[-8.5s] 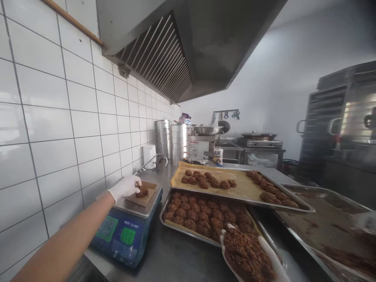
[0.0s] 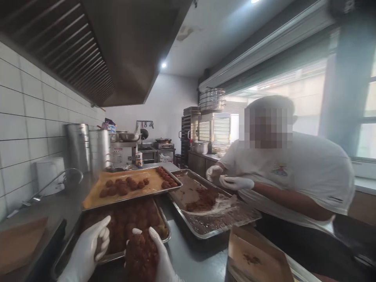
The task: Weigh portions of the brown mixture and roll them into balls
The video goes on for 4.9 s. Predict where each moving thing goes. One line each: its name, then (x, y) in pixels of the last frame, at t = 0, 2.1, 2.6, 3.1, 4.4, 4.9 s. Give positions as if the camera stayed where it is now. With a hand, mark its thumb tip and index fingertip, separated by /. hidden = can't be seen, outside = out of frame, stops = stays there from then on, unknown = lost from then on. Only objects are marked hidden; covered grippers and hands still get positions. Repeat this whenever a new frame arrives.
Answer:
large lump of brown mixture: (142, 257) hidden hidden (156, 245) hidden hidden
small brown mixture ball: hidden hidden hidden (114, 236) outside outside

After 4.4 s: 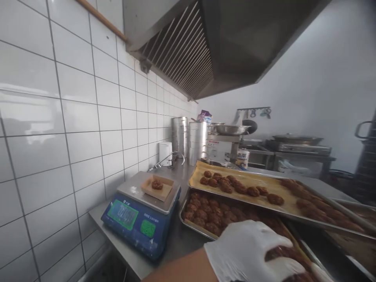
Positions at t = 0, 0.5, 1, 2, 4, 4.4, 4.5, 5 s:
large lump of brown mixture: hidden hidden hidden outside (286, 280) (287, 281) (287, 281) outside
left hand: (304, 275)/(297, 250) (276, 254)/(283, 241) (274, 254)/(286, 250) (259, 252)/(265, 256) unknown

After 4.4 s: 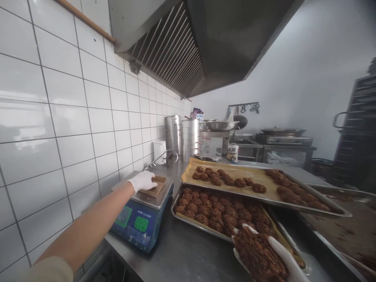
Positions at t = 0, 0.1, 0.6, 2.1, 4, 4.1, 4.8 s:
large lump of brown mixture: (259, 256) (259, 256) (262, 259) (264, 265) outside (282, 280) (277, 272)
small brown mixture ball: (152, 182) (152, 183) (152, 176) (202, 236) (254, 191) stops
left hand: (157, 182)/(153, 180) (157, 183)/(155, 182) (158, 167)/(155, 174) (213, 228)/(210, 226) (274, 253)/(276, 265) (274, 254)/(275, 264) (263, 240)/(265, 247)

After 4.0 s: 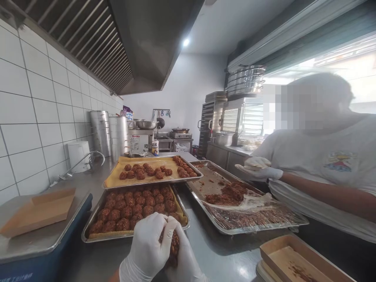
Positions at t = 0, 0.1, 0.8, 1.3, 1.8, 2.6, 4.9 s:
large lump of brown mixture: (174, 244) (172, 242) (170, 237) (168, 236) (172, 232) (181, 222) hidden
small brown mixture ball: hidden hidden (155, 227) (142, 214) (146, 216) (133, 213) (30, 206)
left hand: (168, 223)/(168, 233) (167, 225)/(167, 234) (162, 216)/(163, 222) (154, 205)/(151, 214) (155, 210)/(152, 215) (141, 199)/(137, 202) (131, 202)/(136, 190)
right hand: (171, 217)/(162, 216) (171, 216)/(157, 215) (171, 221)/(166, 210) (173, 218)/(164, 212) (178, 212)/(168, 205) (186, 206)/(178, 201) unknown

